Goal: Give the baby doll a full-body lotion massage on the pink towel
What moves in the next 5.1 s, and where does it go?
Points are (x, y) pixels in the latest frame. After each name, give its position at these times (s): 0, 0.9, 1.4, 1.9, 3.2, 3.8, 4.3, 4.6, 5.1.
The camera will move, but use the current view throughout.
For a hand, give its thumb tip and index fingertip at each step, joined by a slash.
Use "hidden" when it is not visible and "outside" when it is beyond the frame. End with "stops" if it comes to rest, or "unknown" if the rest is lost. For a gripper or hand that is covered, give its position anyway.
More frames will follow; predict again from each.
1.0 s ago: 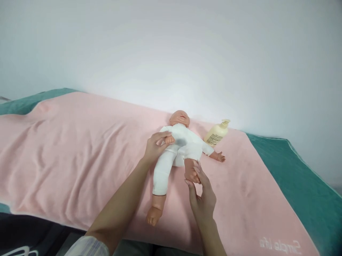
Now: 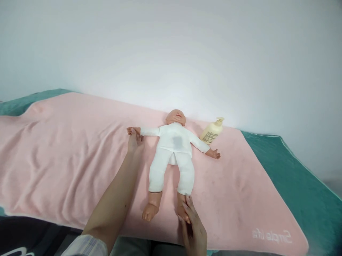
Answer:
left hand: (132, 127)/(135, 128) (171, 145)/(174, 139) (165, 136)/(164, 129) (133, 129)/(134, 128) (160, 133)/(157, 125) (135, 128)/(135, 127) (170, 141)/(170, 134) (171, 145)/(175, 140) (144, 126)/(143, 124)
right hand: (183, 217)/(183, 203) (186, 165)/(187, 154) (186, 182)/(187, 170) (184, 215)/(184, 201) (188, 188)/(188, 176) (181, 216)/(180, 202) (190, 178)/(190, 165) (187, 167)/(188, 154) (185, 205)/(185, 189)

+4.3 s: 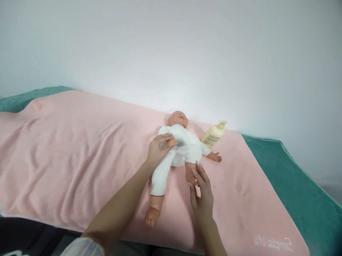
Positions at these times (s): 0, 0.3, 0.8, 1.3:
left hand: (173, 143)/(173, 136) (174, 147)/(178, 143) (147, 127)/(146, 125) (139, 128)/(137, 129)
right hand: (192, 182)/(194, 169) (190, 171)/(192, 158) (188, 210)/(188, 194) (184, 217)/(183, 203)

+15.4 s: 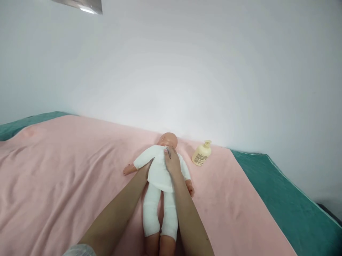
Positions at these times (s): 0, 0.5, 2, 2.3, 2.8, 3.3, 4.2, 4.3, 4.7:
right hand: (166, 149)/(168, 145) (182, 173)/(182, 166) (173, 169)/(167, 180) (177, 167)/(170, 173) (177, 154)/(172, 158) (171, 156)/(167, 162) (169, 156)/(165, 157) (169, 156)/(165, 157) (168, 157)/(166, 153)

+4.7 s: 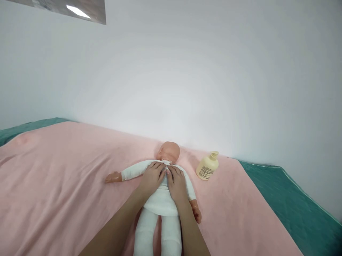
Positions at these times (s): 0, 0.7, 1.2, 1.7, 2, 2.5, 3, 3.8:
left hand: (165, 170)/(168, 166) (152, 184)/(159, 191) (157, 192)/(158, 207) (157, 188)/(159, 200) (152, 184)/(158, 194) (152, 183)/(158, 190) (153, 166)/(158, 173) (163, 167)/(166, 168)
right hand: (169, 170)/(166, 165) (178, 188)/(169, 190) (170, 197)/(163, 207) (172, 195)/(164, 201) (174, 196)/(166, 195) (173, 195)/(166, 190) (179, 173)/(171, 177) (171, 169)/(166, 169)

